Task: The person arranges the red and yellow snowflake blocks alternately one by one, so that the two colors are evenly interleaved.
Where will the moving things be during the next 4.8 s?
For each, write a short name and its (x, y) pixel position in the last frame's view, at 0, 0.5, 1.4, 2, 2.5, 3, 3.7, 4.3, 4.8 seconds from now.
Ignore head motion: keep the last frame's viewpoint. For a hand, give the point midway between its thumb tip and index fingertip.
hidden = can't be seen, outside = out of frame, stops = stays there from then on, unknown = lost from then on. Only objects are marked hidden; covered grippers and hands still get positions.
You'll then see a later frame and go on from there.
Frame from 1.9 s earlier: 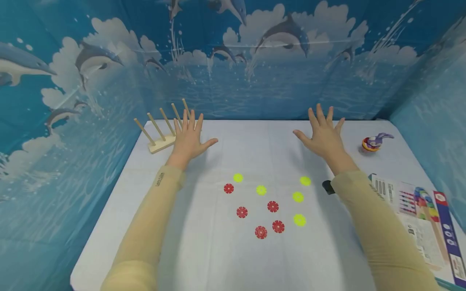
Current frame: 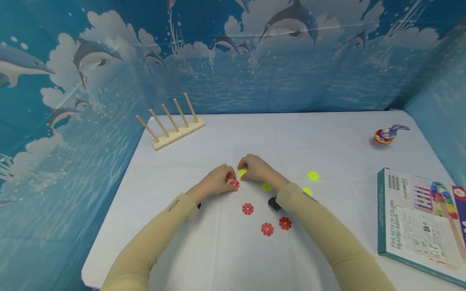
red snowflake block: (234, 184) (228, 176) (225, 172) stops
left hand: (243, 184) (237, 177) (235, 172) (235, 172) (235, 170) (238, 171) stops
right hand: (248, 174) (247, 173) (242, 169) (241, 170) (241, 170) (242, 170) (246, 168) (252, 200) (253, 210)

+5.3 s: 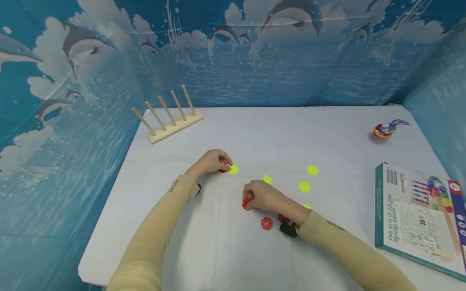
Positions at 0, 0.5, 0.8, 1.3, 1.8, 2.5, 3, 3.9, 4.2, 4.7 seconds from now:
red snowflake block: (247, 203) (247, 175) (246, 168) (244, 169) (244, 169) (244, 169) (244, 169) stops
left hand: (238, 167) (239, 168) (239, 168) (238, 168) (238, 168) (241, 166) (250, 167) stops
right hand: (253, 205) (254, 174) (253, 167) (252, 168) (251, 169) (253, 168) (254, 165) (269, 166) (278, 174) (276, 181)

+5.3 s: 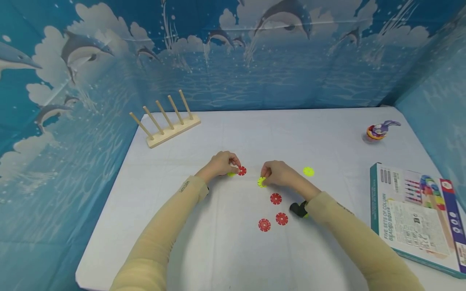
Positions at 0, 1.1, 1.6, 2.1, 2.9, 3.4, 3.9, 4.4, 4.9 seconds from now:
yellow snowflake block: (261, 181) (253, 166) stops
left hand: (246, 170) (249, 165) (251, 165) (257, 164) stops
right hand: (270, 180) (263, 164) (263, 165) (263, 165) (264, 165) (273, 170) (284, 189) stops

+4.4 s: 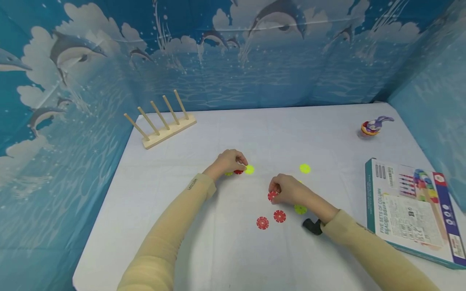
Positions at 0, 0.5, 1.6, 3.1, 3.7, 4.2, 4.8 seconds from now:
red snowflake block: (272, 195) (273, 195) (261, 167) stops
left hand: (253, 167) (254, 167) (254, 167) (258, 165) (265, 166) stops
right hand: (278, 197) (279, 195) (267, 165) (268, 165) (270, 163) (274, 161) (308, 160)

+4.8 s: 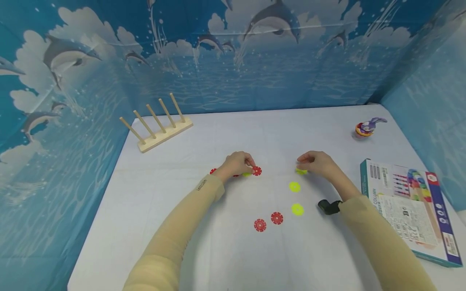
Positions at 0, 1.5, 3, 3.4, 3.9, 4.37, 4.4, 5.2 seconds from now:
yellow snowflake block: (301, 171) (286, 168) (267, 170) stops
left hand: (261, 170) (261, 170) (262, 170) (263, 167) (271, 167) stops
right hand: (304, 163) (294, 166) (276, 169) (276, 169) (277, 169) (277, 168) (277, 168) (268, 214)

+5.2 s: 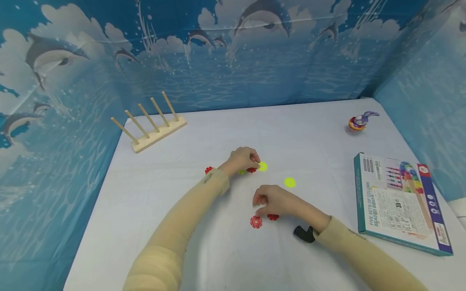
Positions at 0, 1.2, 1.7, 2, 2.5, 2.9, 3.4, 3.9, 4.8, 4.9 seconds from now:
red snowflake block: (256, 221) (255, 222) (263, 193) (274, 167) stops
left hand: (266, 165) (266, 165) (266, 165) (266, 165) (266, 165) (267, 165) (269, 164) (276, 164) stops
right hand: (263, 210) (262, 225) (272, 195) (282, 166) (284, 164) (283, 164) (284, 164) (283, 163) (284, 174) (283, 182)

